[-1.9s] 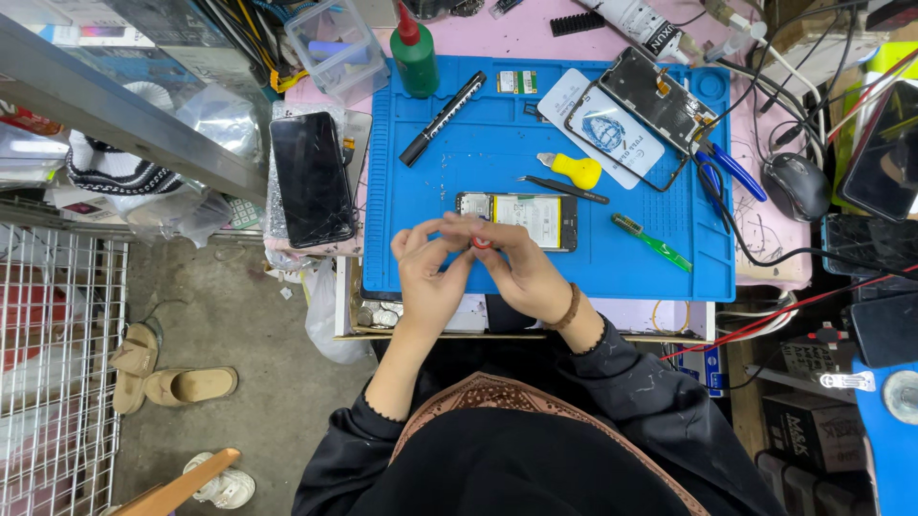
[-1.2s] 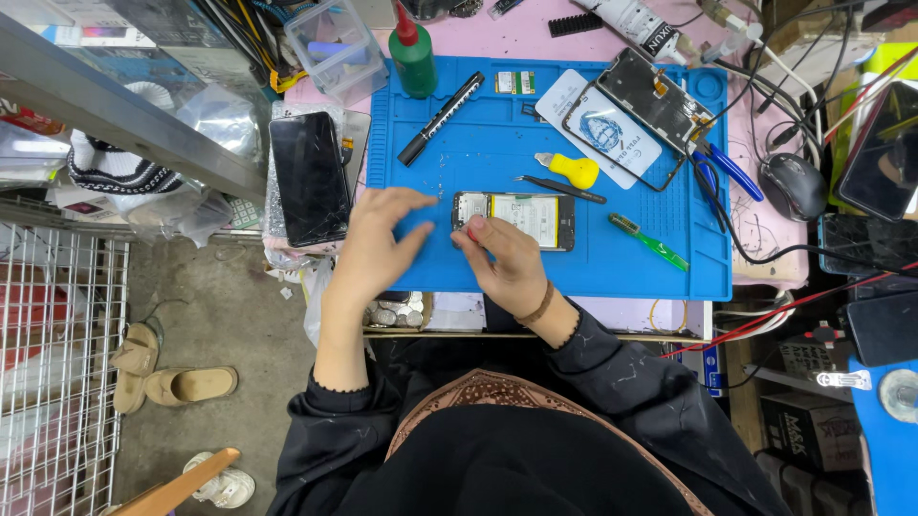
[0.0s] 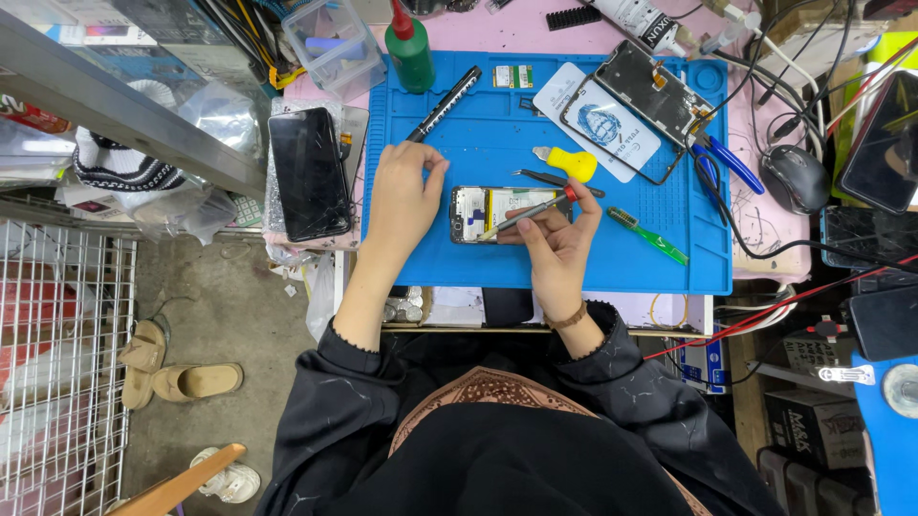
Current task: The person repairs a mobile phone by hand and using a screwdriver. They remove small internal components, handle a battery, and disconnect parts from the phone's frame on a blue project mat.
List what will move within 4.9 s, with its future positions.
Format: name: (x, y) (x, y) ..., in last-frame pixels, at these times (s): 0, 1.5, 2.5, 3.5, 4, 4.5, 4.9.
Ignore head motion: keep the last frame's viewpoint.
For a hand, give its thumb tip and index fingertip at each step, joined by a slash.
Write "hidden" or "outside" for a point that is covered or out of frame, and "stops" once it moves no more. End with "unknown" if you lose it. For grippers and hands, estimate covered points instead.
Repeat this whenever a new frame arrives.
grey precision screwdriver with red cap: (528, 212) (556, 196) (569, 197) (551, 216) (546, 227) (544, 233) (572, 222)
left hand: (447, 160)/(439, 159) (440, 187)/(435, 184) (440, 177)/(434, 175) (462, 199)/(458, 185) (464, 203)/(462, 192) (473, 202)/(468, 197) (481, 210)/(475, 192)
right hand: (525, 223)/(570, 180) (547, 205)/(601, 166) (561, 207)/(620, 167) (534, 222)/(612, 209) (530, 229)/(597, 232) (531, 233)/(594, 246) (552, 222)/(621, 225)

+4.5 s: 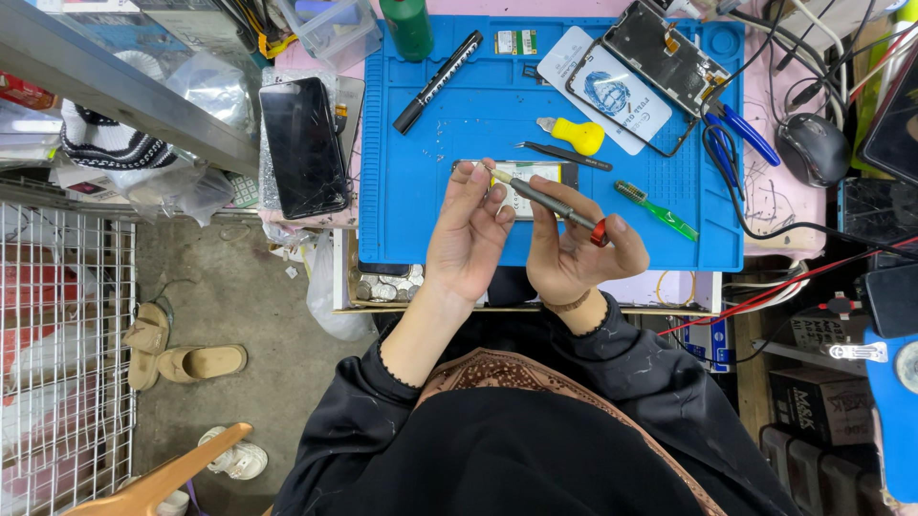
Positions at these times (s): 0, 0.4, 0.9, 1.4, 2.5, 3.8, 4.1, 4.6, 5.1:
grey precision screwdriver with red cap: (551, 204) (580, 192) (650, 178) (634, 174) (618, 156) (595, 150) (593, 134) (590, 134) (599, 148)
left hand: (477, 172)/(471, 167) (484, 181)/(478, 162) (556, 226)/(560, 211) (554, 222)/(569, 203) (553, 224)/(571, 205) (582, 175)/(596, 157) (576, 160)/(580, 146) (573, 165)/(586, 154) (476, 142)/(478, 128)
right hand: (538, 204)/(605, 215) (559, 193)/(633, 194) (636, 191)/(707, 153) (625, 189)/(685, 142) (606, 170)/(659, 123) (587, 152)/(602, 126) (588, 145)/(615, 103) (577, 149)/(602, 114) (576, 155)/(609, 127)

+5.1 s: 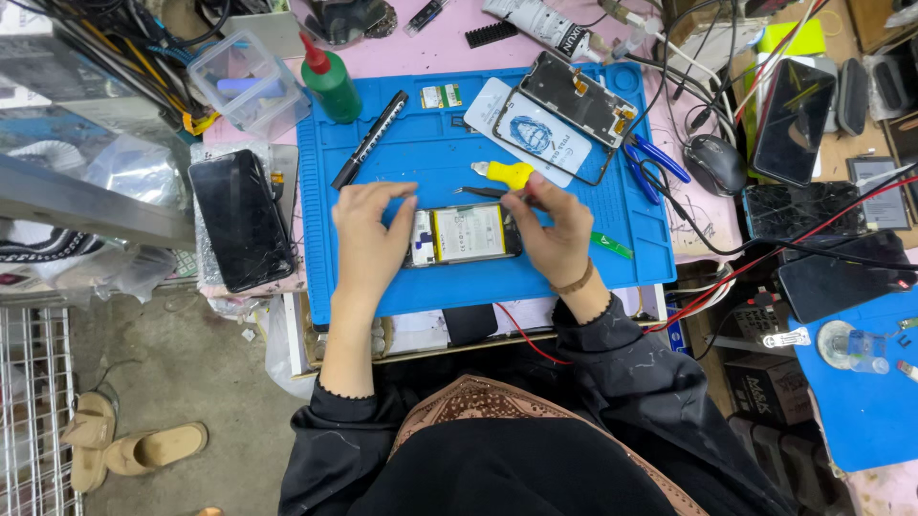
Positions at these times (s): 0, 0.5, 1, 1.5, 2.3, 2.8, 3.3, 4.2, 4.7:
grey precision screwdriver with red cap: (528, 195) (529, 195) (520, 203) (530, 209) (537, 224) (554, 243) (552, 247) (549, 250) (575, 202)
left hand: (414, 202)/(414, 190) (375, 218)/(372, 200) (381, 210)/(377, 207) (385, 199)/(377, 199) (453, 225)/(460, 228) (452, 239)/(469, 233) (455, 244)/(473, 239) (455, 248)/(469, 238) (512, 270)/(507, 242)
right hand: (509, 202)/(532, 177) (519, 207)/(546, 172) (522, 213)/(530, 181) (517, 214)/(542, 197) (520, 237)/(582, 204) (535, 248)/(621, 233) (533, 253)/(620, 240) (532, 254)/(622, 244) (562, 213)/(617, 179)

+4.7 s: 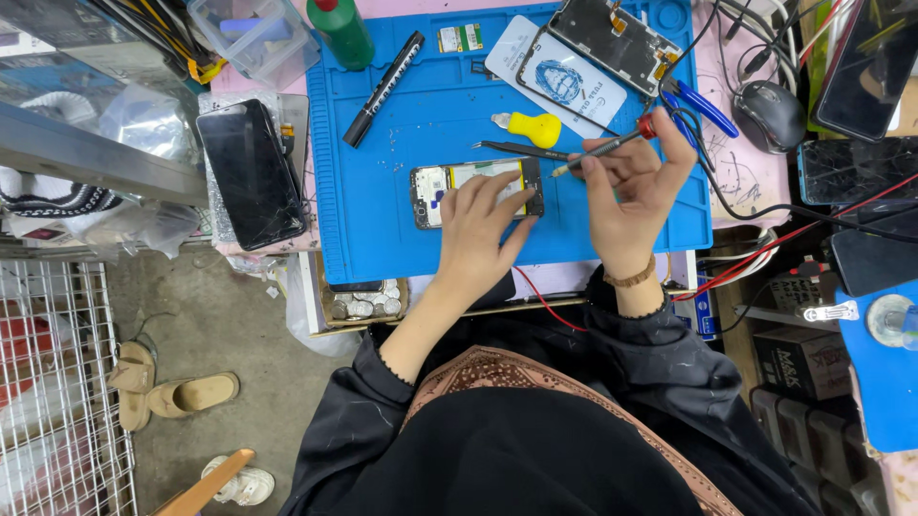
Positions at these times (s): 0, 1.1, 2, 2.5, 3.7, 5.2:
grey precision screwdriver with red cap: (605, 148) (593, 156) (551, 166) (545, 158) (564, 176) (587, 172)
left hand: (532, 224)/(528, 193) (534, 220)/(530, 200) (535, 221)/(531, 200) (550, 177)/(542, 172) (443, 194)/(456, 191) (396, 142)/(392, 141)
right hand: (590, 161)/(655, 119) (581, 172)/(634, 127) (553, 183)/(567, 139) (561, 164)/(552, 140) (565, 186)/(586, 153) (575, 181)/(629, 149)

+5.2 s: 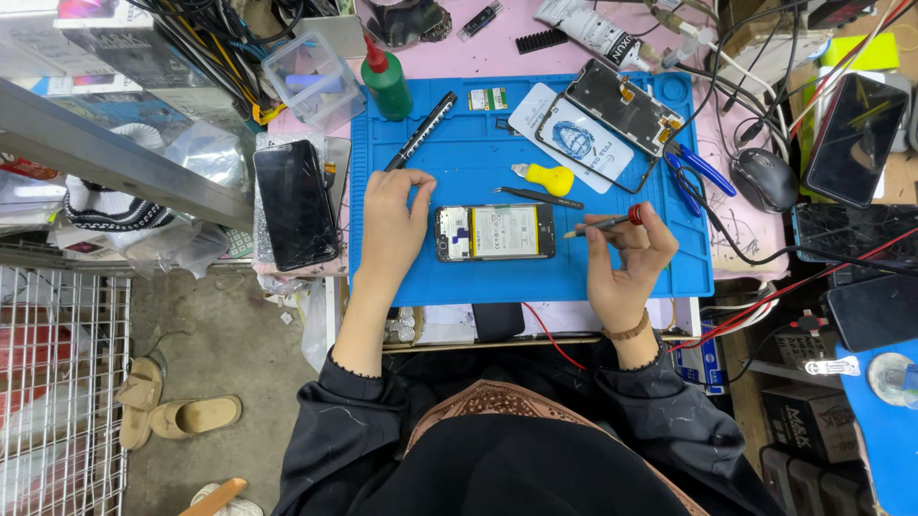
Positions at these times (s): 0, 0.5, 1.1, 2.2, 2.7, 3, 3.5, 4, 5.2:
grey precision screwdriver with red cap: (604, 224) (613, 222) (600, 251) (612, 190) (593, 177) (587, 179) (578, 179) (566, 180) (557, 182)
left hand: (431, 186)/(427, 184) (467, 217)/(439, 201) (505, 274)/(465, 253) (547, 272)/(545, 238) (566, 281)/(550, 225) stops
right hand: (592, 231)/(643, 206) (598, 225)/(668, 204) (582, 256)/(671, 228) (601, 197)/(668, 170) (583, 191)/(628, 158) (579, 191)/(620, 160) (569, 192)/(604, 154) (552, 184)/(581, 149) (545, 182)/(569, 155)

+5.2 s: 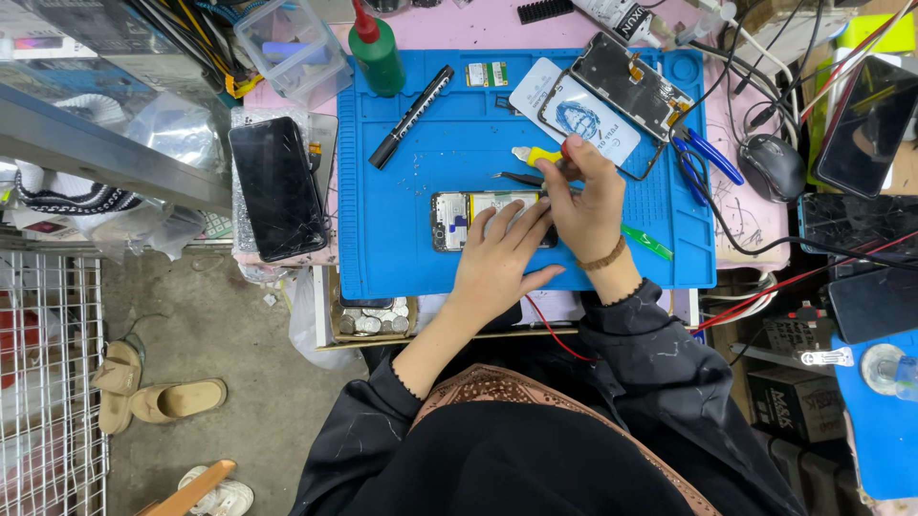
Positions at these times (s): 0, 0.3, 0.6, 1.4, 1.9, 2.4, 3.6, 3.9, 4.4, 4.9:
grey precision screwdriver with red cap: (558, 166) (560, 158) (579, 162) (552, 165) (560, 161) (561, 166) (570, 193) (574, 214) (575, 222) (562, 246)
left hand: (565, 266)/(550, 209) (544, 265)/(544, 230) (422, 182)/(421, 167) (400, 177)/(402, 165) (417, 191)/(416, 185) (421, 192)/(416, 184) (505, 228)/(490, 218) (515, 238)/(486, 230) (516, 240)/(479, 239) (515, 239)/(480, 241)
right hand: (545, 166)/(571, 137) (560, 172)/(575, 136) (565, 173)/(604, 142) (544, 178)/(557, 152) (556, 171)/(577, 134) (549, 166)/(576, 145) (560, 206)/(627, 171) (563, 226)/(625, 196) (565, 234)/(628, 201) (549, 248)/(607, 242)

